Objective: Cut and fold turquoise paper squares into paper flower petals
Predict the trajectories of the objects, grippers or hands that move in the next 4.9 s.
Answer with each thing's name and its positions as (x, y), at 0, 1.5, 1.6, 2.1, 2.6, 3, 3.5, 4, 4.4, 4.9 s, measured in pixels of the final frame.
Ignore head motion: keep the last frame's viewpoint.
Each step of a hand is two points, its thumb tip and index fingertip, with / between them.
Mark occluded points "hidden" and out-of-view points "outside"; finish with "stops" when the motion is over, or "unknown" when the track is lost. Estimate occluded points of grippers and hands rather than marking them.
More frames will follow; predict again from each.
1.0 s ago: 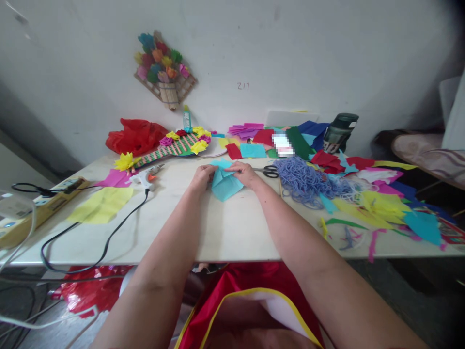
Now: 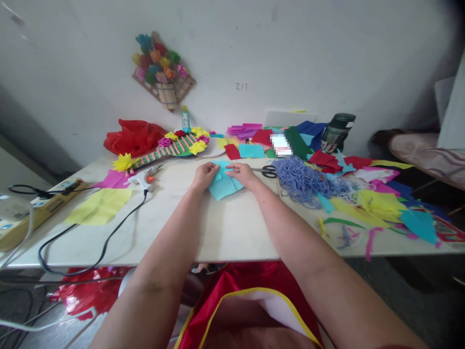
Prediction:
right hand: (224, 173)/(225, 169) (230, 163)/(231, 172) (231, 163)/(230, 170) (229, 169)/(233, 173) (227, 169)/(229, 172) (227, 171)/(229, 174) (228, 170)/(232, 175) (229, 170)/(231, 174) (228, 171)/(232, 175) (226, 174)/(234, 178)

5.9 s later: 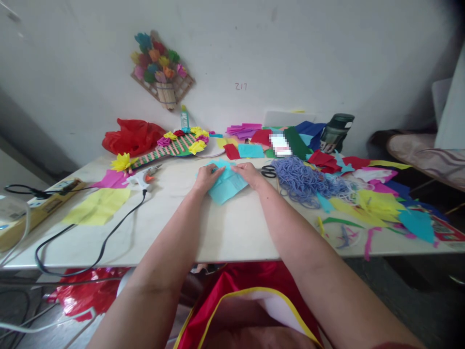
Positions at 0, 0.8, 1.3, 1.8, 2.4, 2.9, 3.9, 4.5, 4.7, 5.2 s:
right hand: (230, 165)/(234, 173) (229, 171)/(231, 173) (229, 171)/(228, 168) (229, 173)/(226, 169) (227, 173)/(223, 170) (226, 174)/(222, 172) (228, 171)/(224, 169) (226, 170)/(228, 172) stops

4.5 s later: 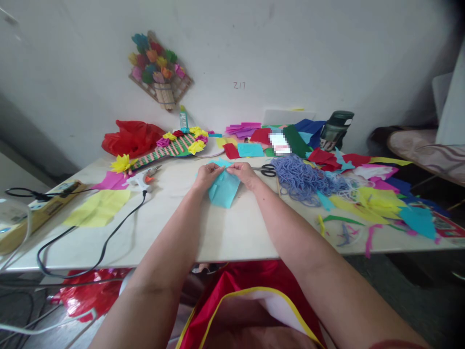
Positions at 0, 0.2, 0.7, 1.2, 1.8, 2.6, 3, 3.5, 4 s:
left hand: (226, 168)/(220, 173) (226, 168)/(220, 173) (226, 168)/(217, 176) (224, 166)/(215, 176) (224, 166)/(217, 176) (217, 163)/(212, 173) (214, 163)/(209, 172) stops

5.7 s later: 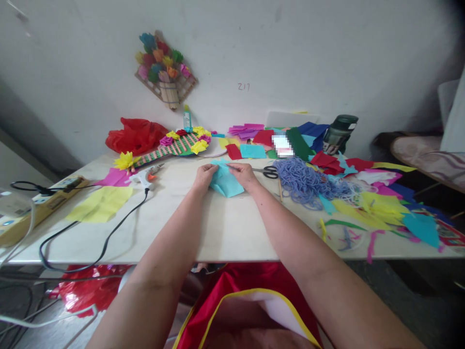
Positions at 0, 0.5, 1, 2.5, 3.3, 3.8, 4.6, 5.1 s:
turquoise paper square: (226, 179) (226, 180) (226, 180) (227, 180) (227, 181) (228, 181) (226, 180) (220, 170)
left hand: (220, 167)/(217, 171) (217, 167)/(213, 172) (222, 166)/(214, 174) (223, 167)/(218, 172) (226, 168)/(219, 172) (226, 167)/(220, 170) (225, 167)/(221, 172) (206, 160)/(206, 165)
right hand: (229, 170)/(223, 166) (231, 173)/(222, 170) (230, 174)/(221, 172) (227, 169)/(234, 176) (226, 170)/(232, 176) (226, 168)/(234, 175) (229, 170)/(233, 175) (230, 162)/(227, 171)

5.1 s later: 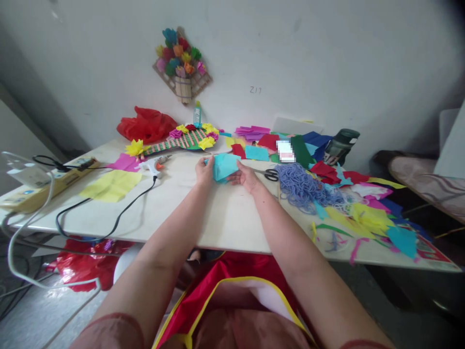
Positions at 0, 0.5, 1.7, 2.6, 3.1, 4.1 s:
turquoise paper square: (225, 167) (227, 169) (229, 176) stops
left hand: (213, 156)/(212, 161) (222, 161)/(220, 162) (226, 171)/(224, 170) stops
right hand: (236, 161)/(231, 169) (233, 169)/(237, 173) (236, 171)/(240, 175) (240, 173)/(235, 169) (240, 174)/(236, 170) (236, 173)/(237, 171)

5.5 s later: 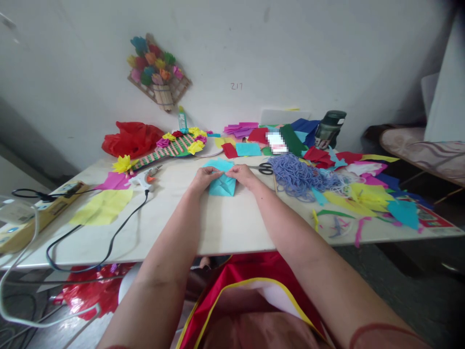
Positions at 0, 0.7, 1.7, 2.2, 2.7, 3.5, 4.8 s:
right hand: (224, 174)/(228, 176) (227, 167)/(230, 172) (228, 166)/(230, 169) (226, 172)/(223, 163) (224, 173)/(224, 170) (226, 170)/(222, 166) (222, 175)/(218, 170)

